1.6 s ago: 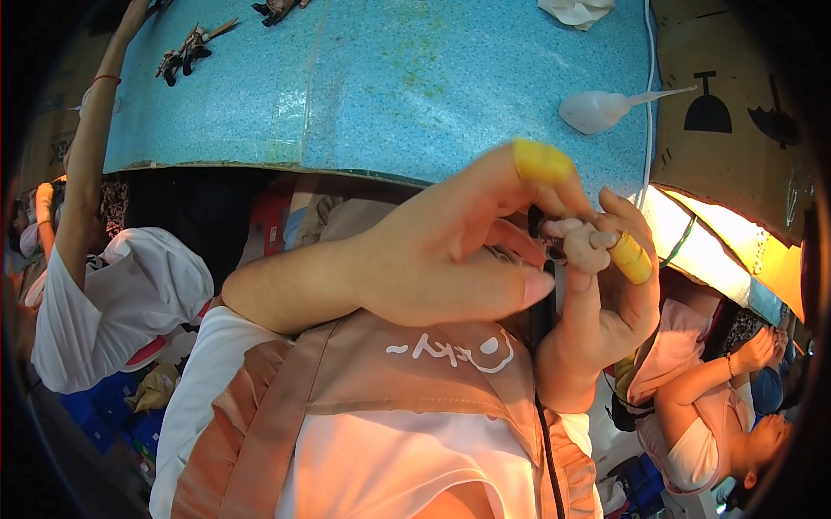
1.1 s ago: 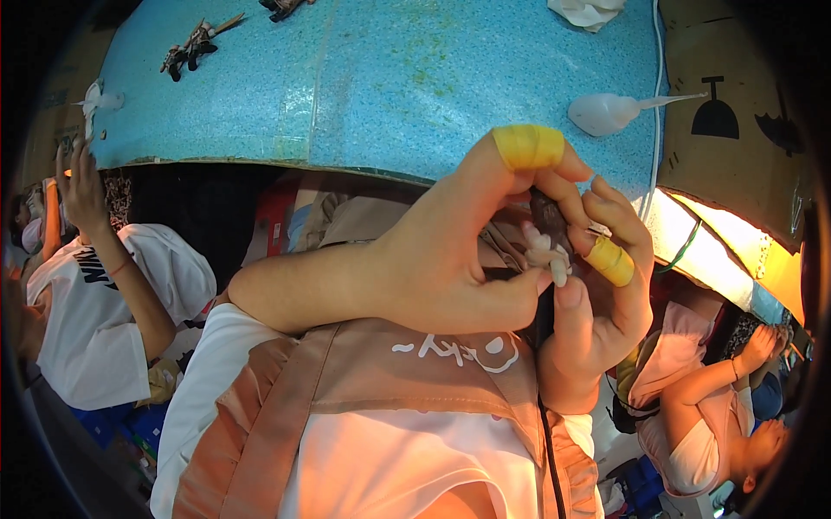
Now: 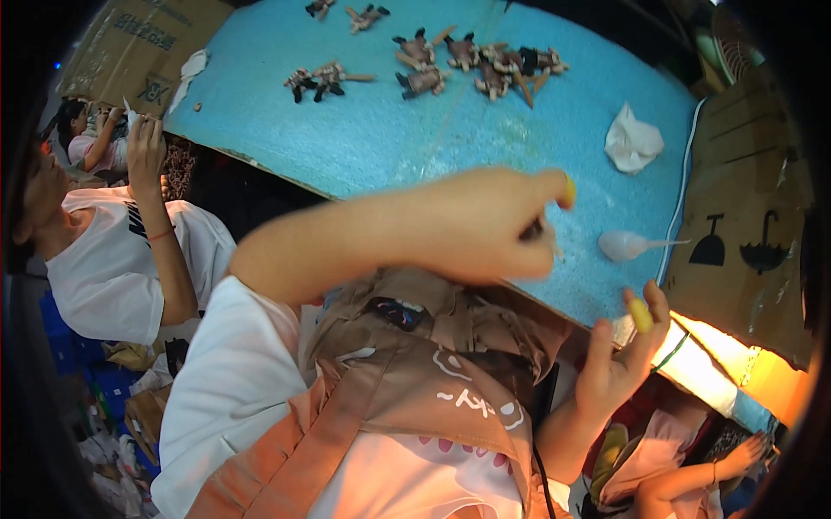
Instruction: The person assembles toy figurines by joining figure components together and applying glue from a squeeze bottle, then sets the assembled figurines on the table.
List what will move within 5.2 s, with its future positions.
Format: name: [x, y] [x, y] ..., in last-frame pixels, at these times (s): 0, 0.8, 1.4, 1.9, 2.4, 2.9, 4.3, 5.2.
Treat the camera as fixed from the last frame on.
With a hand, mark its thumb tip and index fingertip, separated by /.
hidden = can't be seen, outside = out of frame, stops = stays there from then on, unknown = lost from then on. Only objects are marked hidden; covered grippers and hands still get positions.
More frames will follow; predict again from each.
translucent glue squeeze bottle: [625, 245] [640, 274] [647, 325] [643, 420] [614, 430] [615, 428] [622, 422] [627, 421]
brown and beige toy figurine: [503, 57] [543, 67] [575, 280] [580, 287] [584, 292] [583, 291] [580, 284] [576, 284]
left hand: [542, 256]/[557, 210] [540, 102]/[557, 52] [586, 315]/[588, 277] [586, 314]/[597, 283] [584, 315]/[600, 280] [582, 314]/[600, 279] [580, 308]/[599, 276] [571, 310]/[585, 267]
right hand: [595, 321]/[625, 297] [599, 283]/[621, 274] [657, 354]/[650, 292] [634, 455]/[671, 420] [621, 472]/[637, 451] [620, 468]/[639, 446] [628, 457]/[640, 443] [632, 459]/[650, 437]

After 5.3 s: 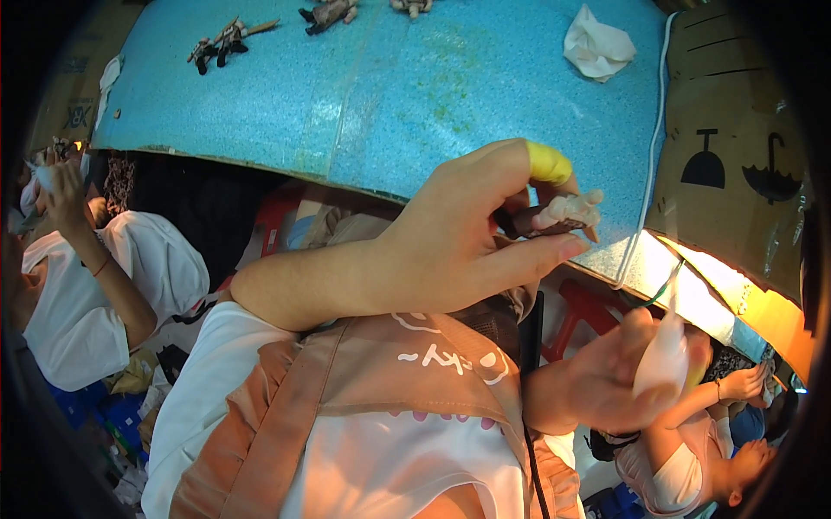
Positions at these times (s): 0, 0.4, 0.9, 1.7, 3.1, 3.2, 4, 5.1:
translucent glue squeeze bottle: [663, 357] [599, 161] [610, 163] stops
brown and beige toy figurine: [551, 217] [500, 175] [528, 195] [565, 265] [565, 274] [565, 274] [560, 281] [575, 262]
small beige figurine hair piece: hidden hidden hidden [633, 278] [595, 289] [594, 289] [563, 296] [587, 238]
left hand: [543, 249]/[555, 195] [507, 218]/[514, 152] [517, 212]/[541, 172] [549, 294]/[588, 244] [546, 296]/[592, 258] [546, 297]/[592, 259] [526, 295]/[582, 261] [562, 327]/[581, 233]
right hand: [683, 386]/[678, 339] [580, 170]/[609, 161] [697, 190]/[700, 180] [621, 292]/[647, 274] [560, 299]/[607, 298] [559, 301]/[606, 300] [567, 293]/[590, 275] [548, 324]/[601, 232]

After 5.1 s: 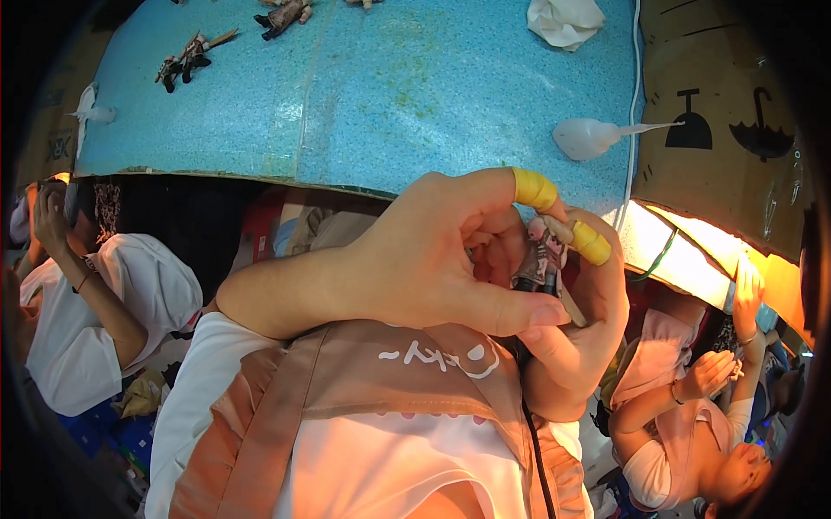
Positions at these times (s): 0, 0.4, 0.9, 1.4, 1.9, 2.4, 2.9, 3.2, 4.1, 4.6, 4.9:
brown and beige toy figurine: [543, 257] [534, 266] [531, 274] [545, 252] [515, 253] [515, 263] [511, 310] [510, 300] [510, 317] [508, 316] [524, 266]
small beige figurine hair piece: [556, 230] [548, 238] [547, 246] [554, 255] [507, 253] [510, 288] [508, 325] [505, 315] [507, 330] [503, 330] [526, 286]
left hand: [528, 328]/[551, 223] [518, 341]/[542, 227] [506, 355]/[537, 232] [520, 323]/[568, 163] [510, 297]/[564, 177] [498, 301]/[558, 183] [504, 329]/[581, 282] [501, 311]/[581, 263] [484, 311]/[553, 288] [479, 310]/[553, 292] [486, 292]/[548, 253]
right hand: [512, 326]/[573, 221] [496, 343]/[566, 233] [499, 351]/[567, 236] [535, 277]/[578, 244] [514, 274]/[543, 252] [516, 309]/[546, 257] [514, 325]/[551, 296] [516, 315]/[558, 284] [519, 325]/[584, 310] [514, 323]/[595, 312] [521, 314]/[567, 290]

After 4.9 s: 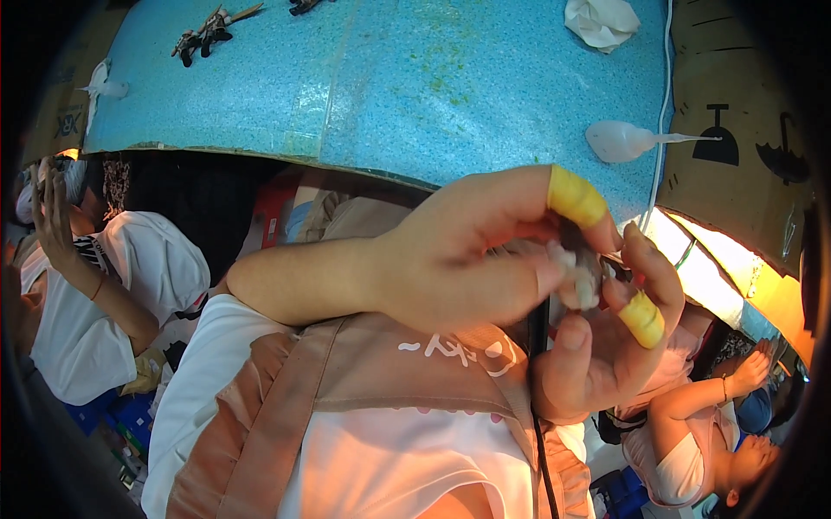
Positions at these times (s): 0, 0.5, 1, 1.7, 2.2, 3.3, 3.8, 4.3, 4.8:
translucent glue squeeze bottle: [621, 140] [621, 140] [621, 140] [628, 156] [659, 202] [614, 436] [611, 433] [619, 431] [627, 424]
brown and beige toy figurine: [579, 267] [563, 268] [534, 190] hidden hidden hidden hidden hidden hidden
brown and beige toy figurine: [306, 4] [306, 4] [306, 4] [306, 4] outside [547, 221] [544, 218] [543, 205] [550, 207]
small beige figurine hair piece: [580, 287] [558, 267] [535, 183] hidden hidden hidden hidden hidden hidden
left hand: [548, 291]/[604, 255] [553, 293]/[589, 254] [541, 197]/[554, 185] unknown
right hand: [568, 315]/[617, 293] [548, 288]/[590, 288] [604, 258]/[672, 217] [603, 149]/[619, 138] [637, 200]/[674, 177] [619, 469]/[641, 434] [620, 466]/[637, 444] [615, 451]/[640, 441] [631, 453]/[655, 437]

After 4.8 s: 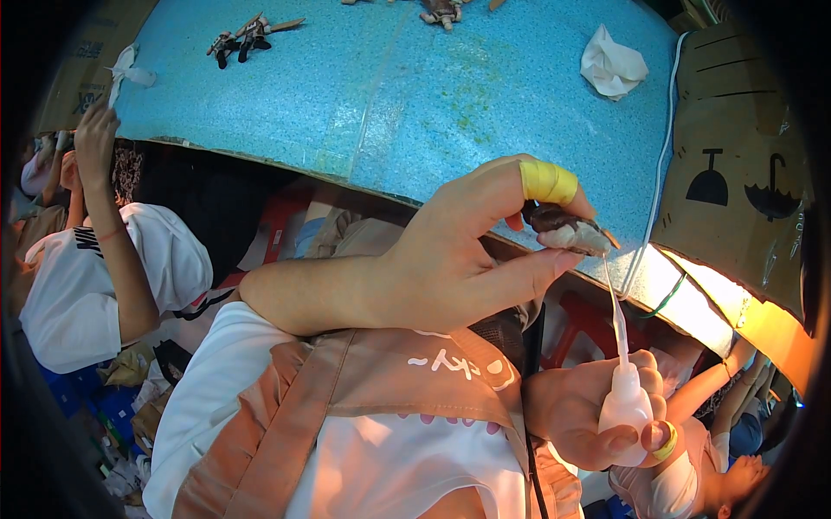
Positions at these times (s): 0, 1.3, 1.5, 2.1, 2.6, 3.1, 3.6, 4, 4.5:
translucent glue squeeze bottle: [625, 409] [608, 174] [595, 170] [624, 182] stops
brown and beige toy figurine: [566, 228] [529, 208] [532, 212] [539, 232] [570, 233] [583, 284] [575, 280] [579, 282] [575, 288]
small beige figurine hair piece: hidden hidden hidden hidden hidden [625, 300] [608, 293] [600, 296] [576, 307]
left hand: [542, 260]/[572, 217] [517, 243]/[529, 167] [527, 242]/[528, 165] [534, 260]/[538, 184] [554, 246]/[561, 189] [568, 317]/[584, 266] [554, 305]/[584, 264] [550, 301]/[586, 264] [546, 309]/[591, 270]
right hand: [628, 440]/[648, 427] [584, 187]/[612, 171] [578, 176]/[611, 170] [709, 156]/[710, 151] [699, 288]/[706, 260] [599, 313]/[627, 297] [587, 306]/[620, 293] [576, 305]/[610, 304] [579, 321]/[608, 303]

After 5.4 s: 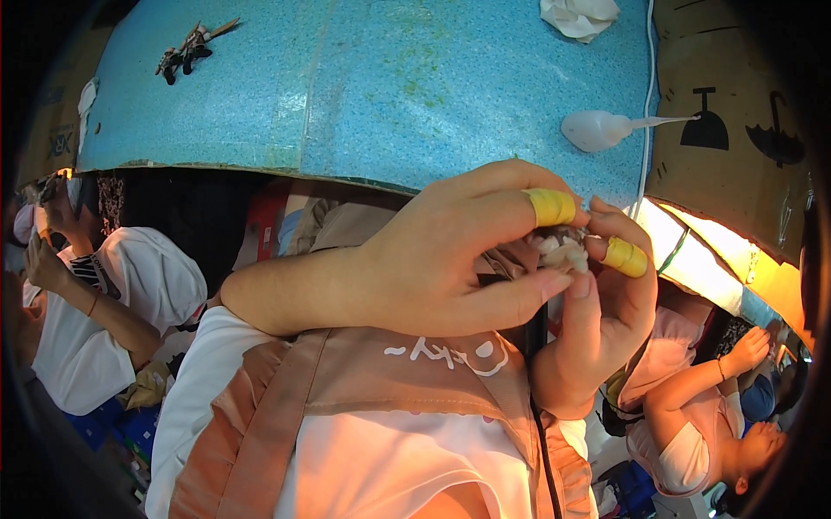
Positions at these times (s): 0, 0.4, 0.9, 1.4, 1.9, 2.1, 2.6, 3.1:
brown and beige toy figurine: [556, 247] [547, 226] [564, 262] [575, 262] [570, 251] [549, 239] [523, 220] hidden
small beige figurine hair piece: [566, 257] [578, 221] [578, 232] [590, 232] [595, 234] [555, 239] [516, 216] hidden
left hand: [543, 281]/[574, 222] [540, 265]/[566, 199] [530, 321]/[565, 213] [538, 327]/[579, 214] [530, 302]/[583, 189] [544, 289]/[573, 163] [511, 230]/[556, 151] unknown
right hand: [563, 274]/[589, 243] [530, 268]/[593, 221] [520, 316]/[587, 214] [534, 325]/[604, 222] [567, 298]/[601, 223] [553, 262]/[582, 246] [582, 257]/[655, 206] [584, 141]/[604, 131]

